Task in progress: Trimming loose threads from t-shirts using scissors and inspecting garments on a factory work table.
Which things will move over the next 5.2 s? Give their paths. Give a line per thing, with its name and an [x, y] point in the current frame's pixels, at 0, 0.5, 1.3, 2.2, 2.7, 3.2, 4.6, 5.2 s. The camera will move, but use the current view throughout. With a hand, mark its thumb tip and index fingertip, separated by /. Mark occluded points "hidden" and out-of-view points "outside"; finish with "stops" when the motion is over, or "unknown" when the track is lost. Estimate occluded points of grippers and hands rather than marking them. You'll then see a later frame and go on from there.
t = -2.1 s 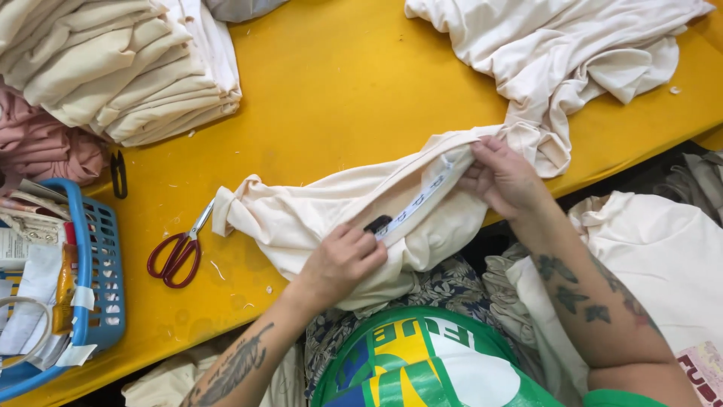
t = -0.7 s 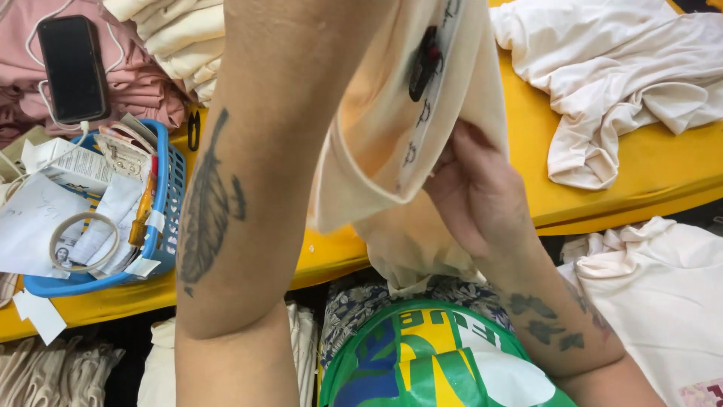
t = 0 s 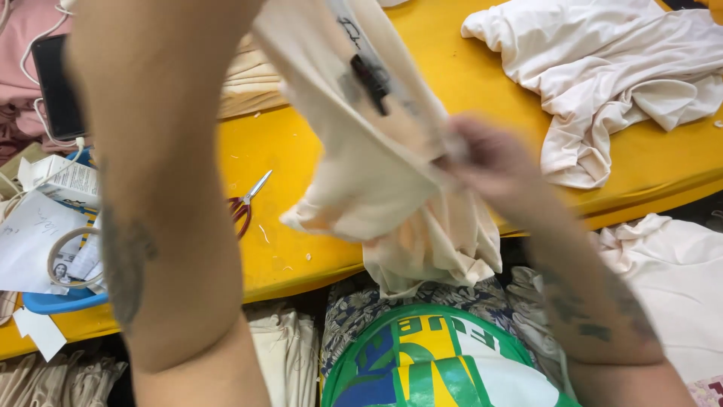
cream t-shirt with pink chest print: [384, 170] [390, 241] [359, 227] [358, 224] [376, 234] [369, 240] [394, 217] [396, 219]
black thread snips: [189, 143] [189, 143] [189, 143] [189, 143] [189, 143] [189, 143] [348, 175] [364, 180]
left hand: [242, 84]/[258, 53] [363, 186]/[365, 159] [424, 220]/[425, 205] [416, 203]/[417, 202] [356, 165]/[357, 170] [214, 210]/[207, 206] [349, 191]/[349, 173] [361, 191]/[361, 180]
right hand: [434, 168]/[430, 141] [426, 175]/[418, 171] [450, 196]/[448, 174] [442, 220]/[441, 176] [448, 218]/[453, 176] [429, 233]/[427, 209] [382, 176]/[372, 145] [381, 180]/[368, 146]

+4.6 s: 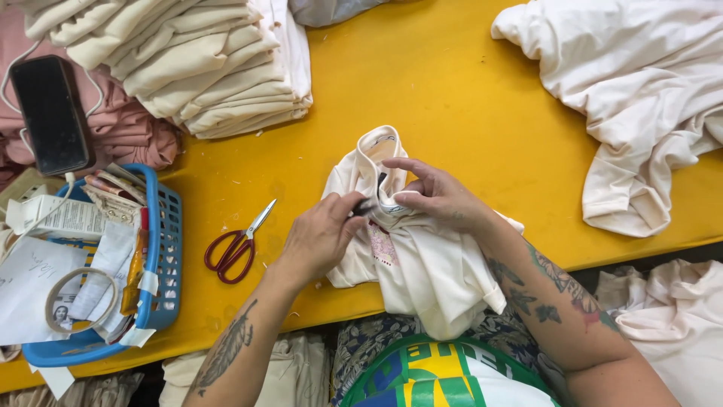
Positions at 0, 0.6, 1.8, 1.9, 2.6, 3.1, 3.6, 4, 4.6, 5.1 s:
cream t-shirt with pink chest print: [412, 249] [414, 250] [412, 234] [412, 236] [410, 240] [414, 247] [414, 248] [416, 248] [418, 253] [418, 254]
black thread snips: [361, 208] [379, 212] [315, 130] [318, 141] [332, 145] [362, 182] [374, 182] [356, 190] [369, 194] [374, 198]
left hand: [363, 222]/[362, 198] [376, 220]/[375, 205] [339, 134]/[342, 137] [345, 143]/[350, 149] [357, 147]/[345, 124] [387, 176]/[382, 171] [385, 181]/[376, 163] [366, 198]/[356, 173] [365, 200]/[359, 184] [364, 197]/[360, 185]
right hand: [399, 202]/[388, 164] [398, 205]/[384, 165] [487, 110]/[490, 105] [491, 110]/[492, 106] [391, 159]/[392, 161] [396, 162]/[393, 168] [398, 159]/[391, 164] [386, 186]/[381, 175] [378, 199]/[374, 191] [379, 207]/[371, 199]

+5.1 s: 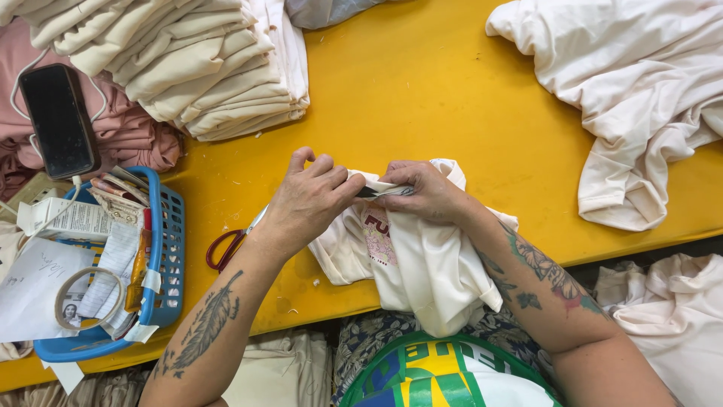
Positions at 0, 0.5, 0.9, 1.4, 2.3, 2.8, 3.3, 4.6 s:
cream t-shirt with pink chest print: [416, 249] [414, 250] [414, 249] [414, 244] [262, 331] [382, 111] [411, 107] [393, 95]
black thread snips: [368, 192] [367, 195] [347, 180] [349, 177] outside [240, 116] [229, 183] [229, 183]
left hand: [362, 193]/[357, 181] [365, 200]/[361, 187] [357, 193]/[356, 173] [369, 198]/[360, 161] outside [243, 127]/[235, 109] [363, 199]/[358, 197] [163, 141]/[131, 141]
right hand: [376, 203]/[369, 195] [376, 202]/[368, 195] [376, 200]/[368, 193] [379, 182]/[373, 178] [472, 271]/[450, 280] [516, 145]/[509, 108] [528, 111]/[539, 95] [665, 31]/[674, 71]

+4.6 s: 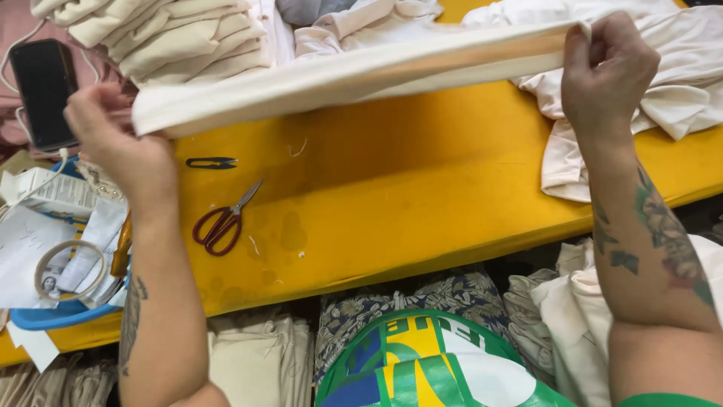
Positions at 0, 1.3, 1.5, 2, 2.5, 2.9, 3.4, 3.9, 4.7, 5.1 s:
cream t-shirt with pink chest print: [361, 62] [364, 95] [369, 86] [367, 91] [357, 100] stops
red-handled scissors: [226, 219] [226, 219] [226, 219] [226, 219] [226, 219] [226, 219] [230, 207] [290, 191] [345, 183] [350, 187]
left hand: [151, 98]/[122, 91] [215, 184]/[203, 178] [214, 174]/[209, 164] [181, 191]/[198, 181] [249, 166]/[245, 155] [233, 174]/[232, 166] [236, 216]/[218, 204] [291, 208]/[284, 186] [336, 206]/[336, 179] [339, 208]/[342, 177]
right hand: [579, 21]/[587, 53] [528, 96]/[530, 88] [515, 83]/[508, 81] [522, 87]/[515, 86] [430, 132]/[457, 82] [416, 158]/[425, 112] [409, 164]/[418, 125] [399, 167]/[413, 127] stops

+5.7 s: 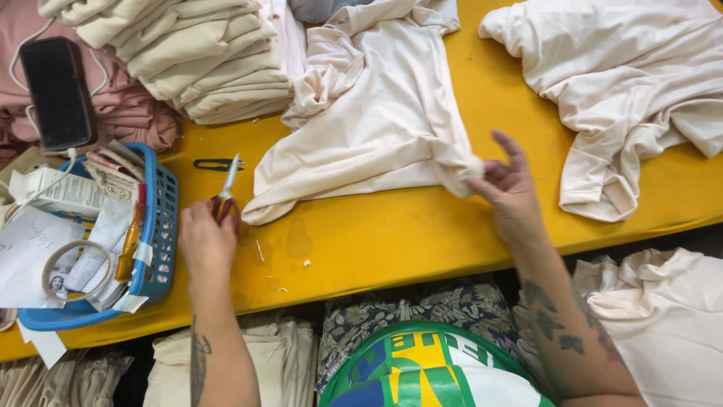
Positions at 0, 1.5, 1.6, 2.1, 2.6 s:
cream t-shirt with pink chest print: [373, 119] [371, 179] [373, 174] [362, 186] [362, 182]
red-handled scissors: [225, 198] [201, 213] stops
left hand: [232, 221]/[213, 207] [467, 258]/[460, 238] [456, 233]/[453, 196] [363, 347]/[357, 346] [277, 159]/[265, 116]
right hand: [466, 183]/[499, 132] [492, 70]/[498, 80] [493, 66]/[498, 75] [489, 88]/[490, 89] [414, 181]/[407, 162]

